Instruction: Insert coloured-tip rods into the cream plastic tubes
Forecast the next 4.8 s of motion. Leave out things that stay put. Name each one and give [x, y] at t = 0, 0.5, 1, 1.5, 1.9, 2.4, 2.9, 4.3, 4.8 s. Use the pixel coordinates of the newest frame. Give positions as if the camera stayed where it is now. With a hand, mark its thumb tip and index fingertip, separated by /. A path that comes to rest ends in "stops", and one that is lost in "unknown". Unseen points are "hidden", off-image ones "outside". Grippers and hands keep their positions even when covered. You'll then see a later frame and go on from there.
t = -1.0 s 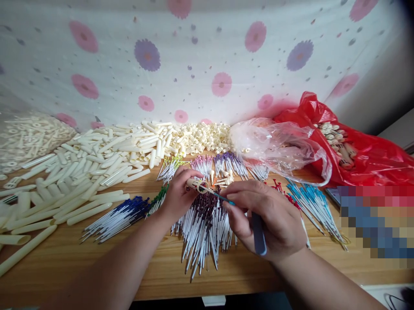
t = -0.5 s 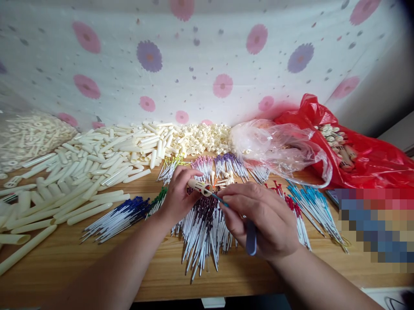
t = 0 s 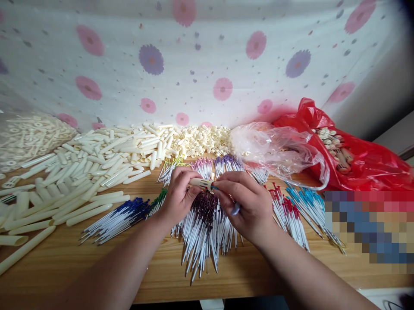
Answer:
cream plastic tube: [201, 183] [201, 184] [199, 180] [196, 176] [180, 171] [182, 177] [188, 184] [193, 188] [198, 189]
blue tweezers: [235, 208] [235, 197] [239, 190] [297, 157] [260, 183] hidden hidden [264, 189] [264, 189]
cream plunger cap: hidden hidden hidden hidden hidden [223, 186] [225, 173] [199, 188] [206, 183]
left hand: [199, 188]/[202, 180] [200, 190]/[200, 179] [197, 184]/[195, 176] [192, 184]/[197, 186] [193, 177]/[189, 181] [194, 179]/[190, 185] [199, 183]/[193, 189] [203, 191]/[200, 193] [207, 191]/[198, 197]
right hand: [220, 193]/[215, 189] [219, 188]/[216, 190] [217, 189]/[211, 189] [271, 158]/[264, 147] [258, 185]/[257, 188] [234, 192]/[230, 191] [228, 183]/[225, 160] [203, 195]/[198, 186] [210, 180]/[212, 187]

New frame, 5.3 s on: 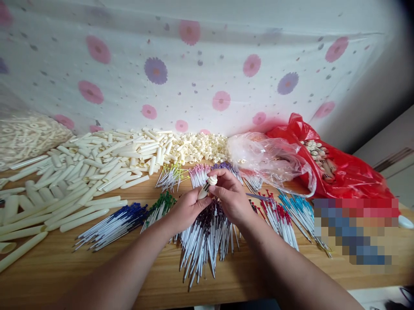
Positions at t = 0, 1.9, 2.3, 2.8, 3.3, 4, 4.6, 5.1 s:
cream plastic tube: hidden hidden hidden hidden hidden [172, 171] [202, 194] [207, 208]
small cream ring insert: hidden hidden hidden hidden hidden [189, 179] [214, 190] hidden
left hand: [213, 196]/[213, 199] [195, 182]/[194, 183] [188, 178]/[188, 179] [168, 170]/[169, 172] [159, 168]/[159, 172] [171, 169]/[176, 172] [205, 200]/[210, 190] [210, 214]/[219, 202]
right hand: [209, 190]/[210, 177] [304, 134]/[302, 136] [228, 158]/[225, 159] [209, 159]/[211, 155] [181, 159]/[181, 159] [180, 178]/[184, 178] [216, 186]/[210, 177] [212, 200]/[207, 210]

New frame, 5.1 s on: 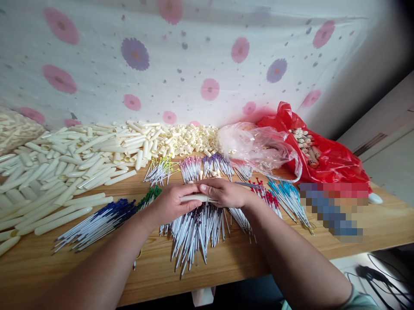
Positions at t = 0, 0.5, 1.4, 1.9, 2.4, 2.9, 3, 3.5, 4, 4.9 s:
cream plastic tube: [196, 198] [200, 197] [200, 194] [202, 194] [197, 182] [197, 184] [197, 182] [192, 181] [201, 194] [113, 155]
left hand: [199, 203]/[208, 191] [201, 203]/[206, 195] [201, 197]/[202, 198] [203, 198]/[205, 198] [195, 185]/[196, 189] [196, 187]/[200, 189] [195, 189]/[197, 187] [192, 187]/[194, 184] [206, 201]/[197, 207] [123, 154]/[126, 164]
right hand: [199, 189]/[196, 200] [205, 171]/[190, 165] [205, 170]/[192, 162] [207, 169]/[192, 162] [205, 183]/[202, 176] [204, 184]/[205, 181] [204, 180]/[207, 184] [201, 177]/[202, 179] [208, 177]/[218, 193] [170, 168]/[165, 172]

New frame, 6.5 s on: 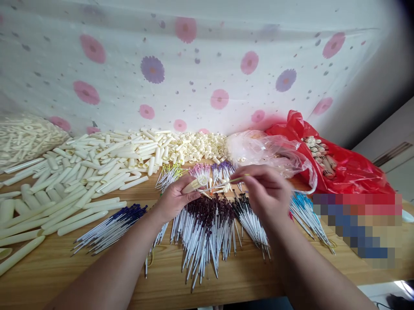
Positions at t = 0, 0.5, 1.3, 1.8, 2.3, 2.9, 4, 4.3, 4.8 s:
cream plastic tube: [193, 185] [201, 200] [201, 190] [204, 189] [201, 183] [160, 159] [180, 170] [191, 176] [190, 191]
yellow-tipped rod: [226, 183] [229, 206] [218, 188] hidden hidden hidden hidden hidden hidden
pink-tipped rod: hidden hidden hidden hidden hidden [193, 171] [192, 200] [197, 200] [240, 191]
left hand: [202, 192]/[202, 188] [208, 203]/[208, 204] [202, 202]/[204, 187] [200, 194]/[202, 187] [197, 188]/[195, 183] [159, 164]/[166, 169] [195, 183]/[191, 180] [202, 192]/[201, 192] [201, 191]/[199, 194]
right hand: [244, 179]/[241, 182] [237, 215]/[233, 222] [224, 189]/[217, 189] [221, 189]/[221, 193] [222, 183]/[216, 185] [197, 174]/[200, 171] [197, 202]/[201, 204] [206, 188]/[201, 184] [287, 188]/[291, 186]

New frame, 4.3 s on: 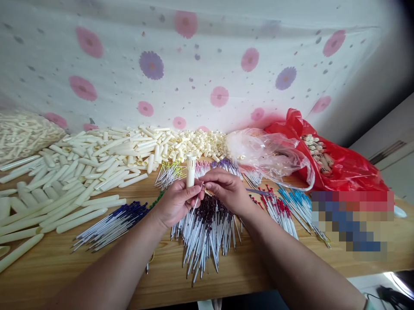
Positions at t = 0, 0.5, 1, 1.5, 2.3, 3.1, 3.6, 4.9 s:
cream plastic tube: [191, 173] [191, 188] [197, 194] [199, 196] [200, 185] [196, 180] [198, 180] [178, 172]
pink-tipped rod: [198, 197] [241, 188] [220, 198] [219, 198] hidden hidden hidden hidden
left hand: [202, 190]/[201, 189] [202, 188]/[199, 191] [208, 195]/[206, 197] [208, 197]/[204, 202] [199, 187]/[198, 186] [197, 184]/[194, 180] [199, 183]/[194, 180] [187, 175]/[183, 180]
right hand: [207, 186]/[201, 182] [288, 184]/[292, 181] [235, 211]/[228, 210] [230, 203]/[223, 203] [214, 186]/[212, 188] [214, 181]/[211, 183] [214, 180]/[213, 186] unknown

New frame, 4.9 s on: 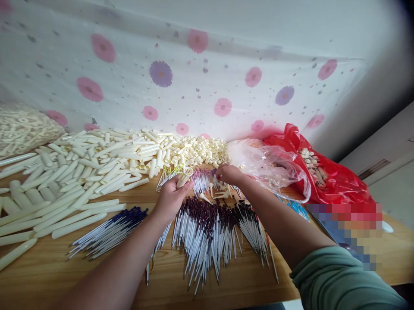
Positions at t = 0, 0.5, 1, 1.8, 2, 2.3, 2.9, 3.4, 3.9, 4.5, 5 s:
cream plastic tube: [184, 179] [177, 175] [180, 179] [190, 182] [186, 180] [187, 180] [193, 186] [191, 186] [195, 202] [203, 200] [205, 194]
orange-tipped rod: hidden [213, 179] [195, 196] [203, 207] [201, 206] [201, 205] [202, 207] [206, 209] [248, 216] [220, 199] hidden
left hand: [192, 183]/[187, 188] [189, 179]/[185, 182] [197, 183]/[193, 186] [209, 197]/[204, 192] [207, 195]/[199, 191] [207, 197]/[198, 194] [210, 199]/[205, 201] [210, 200]/[208, 204] [211, 197]/[207, 204] [212, 202]/[206, 202] [205, 197]/[200, 196]

